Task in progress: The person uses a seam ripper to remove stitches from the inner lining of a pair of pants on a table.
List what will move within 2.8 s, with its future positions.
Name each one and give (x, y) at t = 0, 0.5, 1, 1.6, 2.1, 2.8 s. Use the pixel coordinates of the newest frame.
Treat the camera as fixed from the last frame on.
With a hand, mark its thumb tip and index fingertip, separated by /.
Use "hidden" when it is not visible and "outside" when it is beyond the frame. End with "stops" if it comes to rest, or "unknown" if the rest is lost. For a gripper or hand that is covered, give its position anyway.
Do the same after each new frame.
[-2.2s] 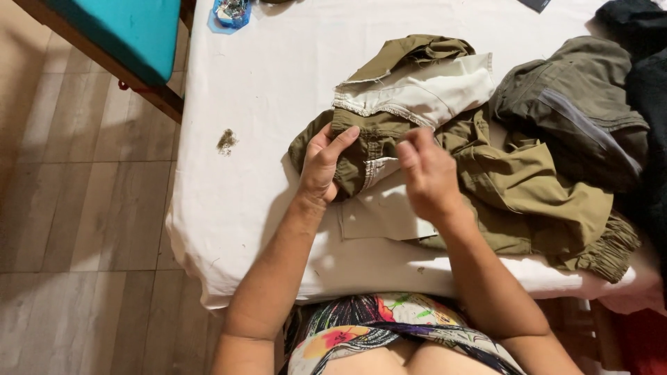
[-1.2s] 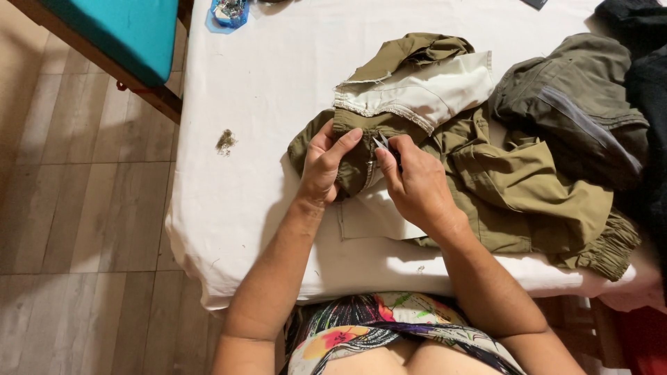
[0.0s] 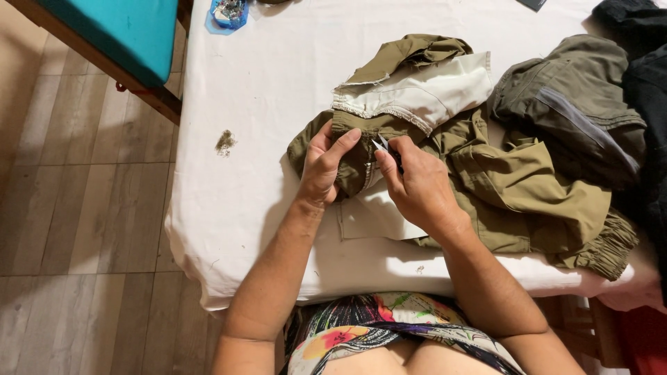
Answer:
small metal thread snips (seam ripper): (388, 148) (388, 148) (387, 149) (386, 149) (385, 149) (402, 160)
left hand: (359, 128)/(358, 123) (361, 128)/(360, 125) (372, 137)/(362, 122) (373, 137)/(362, 121) (383, 145)/(376, 137) (382, 148)/(377, 142)
right hand: (379, 155)/(390, 151) (378, 156)/(390, 151) (377, 156)/(389, 152) (378, 155)/(390, 151) (374, 155)/(387, 152) (376, 175)/(401, 163)

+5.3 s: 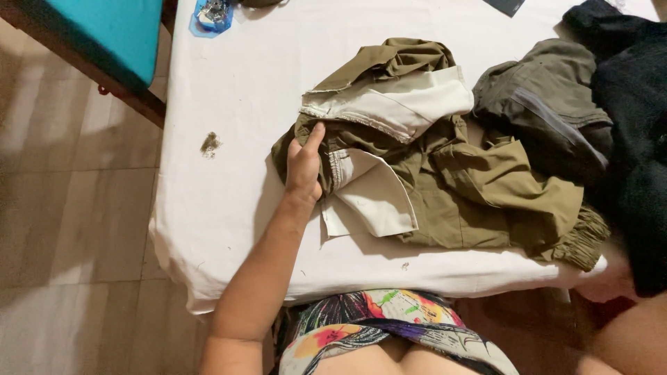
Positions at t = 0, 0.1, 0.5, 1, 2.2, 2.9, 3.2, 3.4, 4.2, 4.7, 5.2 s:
olive green pants with white pocket lining: (427, 161) (429, 165) (427, 162) (419, 163) (416, 163) (421, 160) (415, 165) (425, 157) (425, 157) (437, 151) (434, 151)
small metal thread snips (seam ripper): hidden hidden (436, 63) hidden (408, 103) (430, 91) hidden hidden hidden (363, 111) (362, 115)
left hand: (326, 114)/(295, 135) (330, 120)/(306, 132) (334, 130)/(331, 117) (334, 126)/(331, 122) (349, 81)/(339, 97) (335, 93)/(330, 101) (342, 90)/(334, 101) (343, 96)/(337, 113) (345, 102)/(315, 95) (344, 97)/(321, 89) (348, 94)/(326, 83)

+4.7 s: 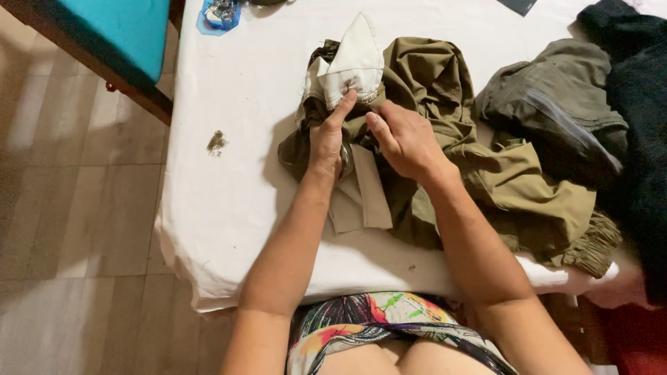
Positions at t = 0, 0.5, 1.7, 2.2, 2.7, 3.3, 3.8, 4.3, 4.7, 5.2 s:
left hand: (352, 95)/(329, 87) (357, 91)/(334, 80) (356, 93)/(332, 84) (358, 91)/(334, 82) (360, 93)/(334, 86) (361, 95)/(336, 88) (357, 97)/(345, 96) (369, 102)/(350, 89) (371, 107)/(351, 92) (370, 101)/(349, 90)

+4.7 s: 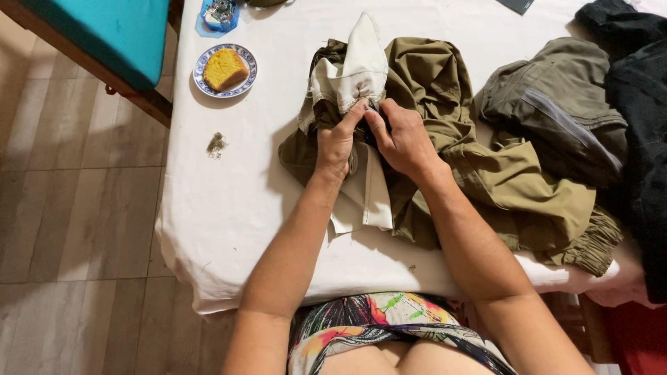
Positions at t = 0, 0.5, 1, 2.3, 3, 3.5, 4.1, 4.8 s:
olive green pants with white pocket lining: (446, 151) (447, 151) (447, 150) (454, 152) (457, 152) (430, 158) (425, 170) (458, 152)
small metal thread snips (seam ripper): (377, 111) (377, 113) (375, 124) (399, 114) (403, 126) (464, 85) (389, 98) (380, 110)
left hand: (369, 107)/(350, 93) (369, 102)/(347, 91) (368, 94)/(354, 102) (362, 100)/(351, 102) (359, 97)/(351, 104) (360, 102)/(355, 96) (365, 98)/(351, 95) (366, 101)/(349, 95)
right hand: (370, 114)/(377, 114) (368, 115)/(377, 117) (360, 134)/(379, 132) (374, 109)/(378, 108) (373, 132)/(379, 132) (433, 75)/(434, 84) (389, 103)/(386, 96) (378, 114)/(383, 115)

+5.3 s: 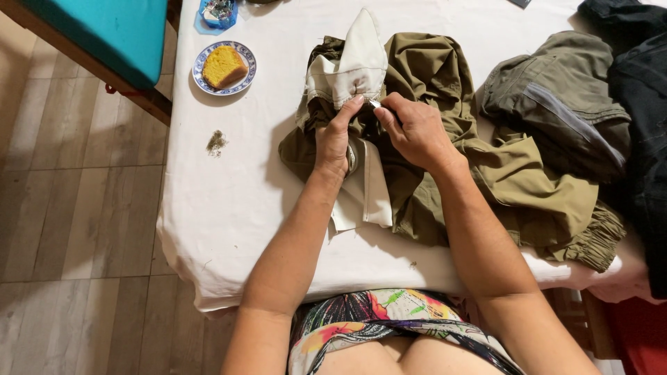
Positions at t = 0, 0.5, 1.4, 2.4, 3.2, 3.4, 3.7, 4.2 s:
olive green pants with white pocket lining: (459, 148) (459, 148) (464, 147) (442, 154) (442, 154) (441, 154) (443, 154) (432, 156)
small metal thread snips (seam ripper): (380, 106) (381, 107) (398, 108) (505, 70) (494, 61) (452, 87) (449, 92) (489, 81)
left hand: (367, 99)/(347, 90) (367, 96)/(350, 93) (363, 98)/(349, 95) (340, 93)/(340, 94) (339, 90)/(333, 76) (335, 89)/(338, 75) (323, 75)/(330, 73) (306, 107)/(312, 103)
right hand: (377, 109)/(384, 112) (377, 111)/(385, 112) (375, 119)/(394, 102) (493, 63)/(491, 72) (481, 55)/(480, 66) (427, 78)/(436, 80) (431, 87)/(434, 86) (468, 63)/(467, 70)

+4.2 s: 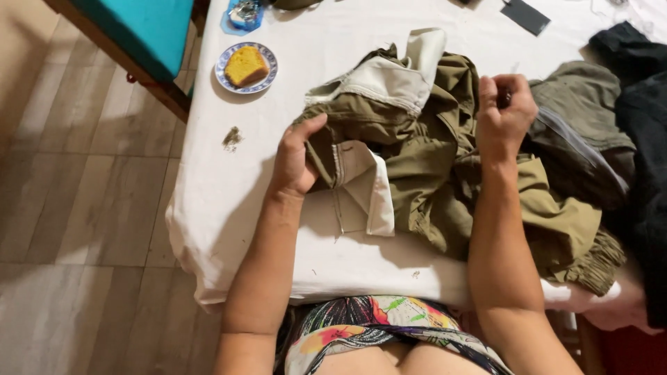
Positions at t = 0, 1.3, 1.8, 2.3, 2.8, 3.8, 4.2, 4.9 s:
small metal thread snips (seam ripper): (505, 98) (397, 127) (401, 127) (381, 151) (368, 148) (366, 148) (367, 147) (372, 144)
left hand: (330, 108)/(336, 104) (368, 134)/(368, 139) (360, 130)/(345, 141) (353, 129)/(357, 141) (354, 135)/(364, 135) (356, 140)/(372, 129) stops
right hand: (486, 80)/(484, 86) (385, 127)/(379, 112) (387, 122)/(382, 112) (380, 154)/(367, 147) (365, 156)/(360, 148) (364, 155)/(370, 158) stops

